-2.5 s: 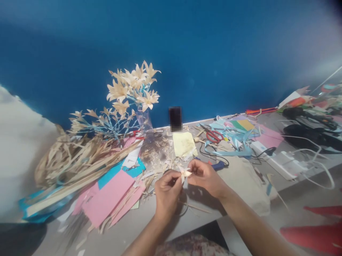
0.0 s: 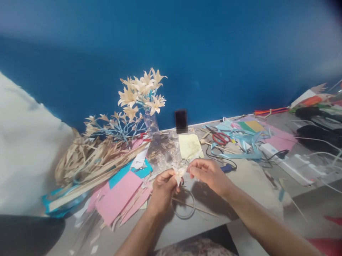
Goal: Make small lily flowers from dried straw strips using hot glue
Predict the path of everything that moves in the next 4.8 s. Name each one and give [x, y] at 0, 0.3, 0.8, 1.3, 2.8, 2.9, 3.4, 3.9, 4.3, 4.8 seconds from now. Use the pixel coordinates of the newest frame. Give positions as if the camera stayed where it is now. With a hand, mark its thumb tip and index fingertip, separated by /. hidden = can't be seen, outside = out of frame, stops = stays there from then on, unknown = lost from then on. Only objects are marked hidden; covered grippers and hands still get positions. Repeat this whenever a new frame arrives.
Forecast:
left hand: [181, 173]/[181, 181] [178, 173]/[179, 178] [179, 179]/[178, 180] [177, 180]/[177, 181] [177, 174]/[176, 176] [177, 174]/[176, 175] [180, 176]/[179, 178] stops
right hand: [189, 170]/[190, 178] [181, 171]/[183, 178] [186, 175]/[187, 182] [186, 182]/[188, 189] [181, 176]/[181, 177] stops

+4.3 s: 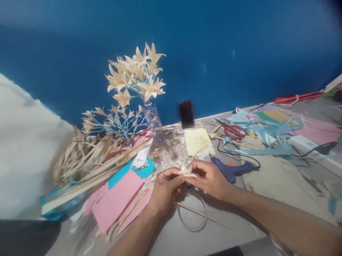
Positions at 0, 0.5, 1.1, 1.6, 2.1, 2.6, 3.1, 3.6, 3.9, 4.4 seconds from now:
small straw lily flower: [186, 172] [187, 172] [188, 172] [189, 170] [187, 173] [187, 173] [187, 177] [188, 182] [180, 177] [164, 168]
left hand: [186, 176]/[183, 177] [188, 176]/[186, 179] [184, 172]/[184, 173] [182, 170]/[180, 179] [184, 173]/[183, 177] [186, 176]/[182, 175] [189, 181]/[185, 182] [188, 180]/[185, 183] [186, 182]/[178, 181] [169, 173]/[168, 177]
right hand: [185, 178]/[190, 178] [187, 178]/[190, 177] [188, 178]/[193, 177] [189, 177]/[192, 174] [186, 183]/[187, 174] [189, 175]/[192, 178] [189, 176]/[192, 179] [191, 170]/[192, 180] [193, 168]/[193, 167] [200, 159]/[196, 166]

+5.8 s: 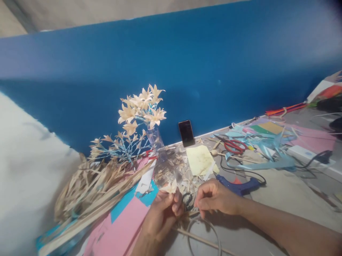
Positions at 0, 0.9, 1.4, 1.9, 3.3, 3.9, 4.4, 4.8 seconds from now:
small straw lily flower: [171, 188] [192, 197] [200, 188] [206, 177] [202, 190] [194, 196] [192, 196] [184, 191]
left hand: [174, 193]/[175, 201] [190, 196]/[189, 200] [185, 190]/[186, 195] [192, 196]/[193, 195] [191, 198]/[195, 202] [188, 199]/[191, 206] [184, 196]/[188, 201] [180, 194]/[181, 204]
right hand: [196, 206]/[197, 211] [198, 190]/[193, 188] [204, 186]/[203, 186] [209, 175]/[207, 176] [206, 187]/[204, 187] [197, 189]/[197, 191] [201, 195]/[199, 201] [199, 211]/[199, 212]

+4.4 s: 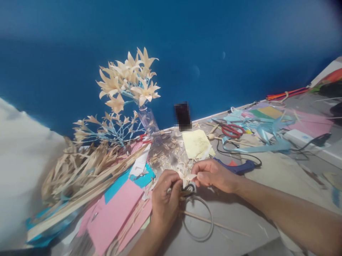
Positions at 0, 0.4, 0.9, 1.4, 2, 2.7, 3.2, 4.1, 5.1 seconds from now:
small straw lily flower: [186, 178] [179, 174] [178, 171] [177, 168] [192, 181] [187, 180] [166, 164] [184, 173] [189, 179]
left hand: [178, 179]/[183, 184] [175, 176]/[176, 186] [179, 177]/[176, 183] [178, 174]/[176, 184] [189, 184]/[194, 185] [183, 182]/[185, 186] [171, 170]/[167, 173] [184, 179]/[182, 183] [187, 183]/[188, 177]
right hand: [197, 177]/[194, 183] [193, 192]/[193, 193] [193, 189]/[193, 189] [193, 196]/[191, 195] [191, 178]/[195, 180] [191, 171]/[192, 174] [191, 182]/[196, 187] [191, 180]/[197, 186] [192, 177]/[194, 178]

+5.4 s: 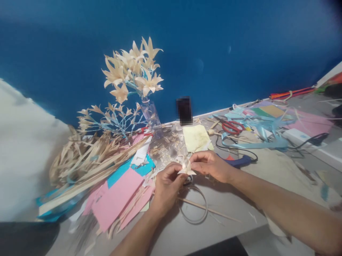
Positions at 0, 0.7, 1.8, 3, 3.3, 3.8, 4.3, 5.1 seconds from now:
small straw lily flower: [186, 169] [185, 170] [188, 166] [185, 170] [184, 167] [191, 178] [194, 183] [187, 173]
left hand: [186, 173]/[188, 175] [177, 171]/[181, 176] [182, 172]/[187, 173] [186, 172]/[185, 173] [185, 170]/[184, 173] [191, 176]/[190, 180] [194, 180]/[191, 185] [188, 174]/[186, 176]
right hand: [190, 167]/[190, 167] [191, 175]/[189, 172] [190, 167]/[192, 169] [188, 175]/[193, 179] [192, 163]/[189, 167] [190, 170]/[194, 175] [191, 179]/[193, 180] [194, 164]/[193, 171]

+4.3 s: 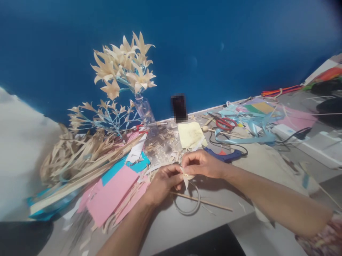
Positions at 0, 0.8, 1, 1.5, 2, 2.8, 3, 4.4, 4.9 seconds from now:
small straw lily flower: [186, 177] [180, 168] [180, 171] [181, 167] [172, 162] [175, 161] [179, 166] [182, 165] [175, 158]
left hand: [187, 174]/[184, 179] [181, 168]/[179, 171] [181, 170]/[180, 169] [182, 172]/[181, 173] [174, 167]/[171, 167] [172, 166]/[174, 166] [175, 167]/[178, 168] [177, 168]/[181, 170] [175, 162]/[173, 166]
right hand: [183, 173]/[185, 174] [186, 158]/[185, 165] [182, 169]/[184, 169] [181, 163]/[184, 166] [183, 158]/[186, 162] [182, 165]/[183, 166] [181, 166]/[183, 168] [185, 166]/[185, 170] [184, 155]/[188, 163]

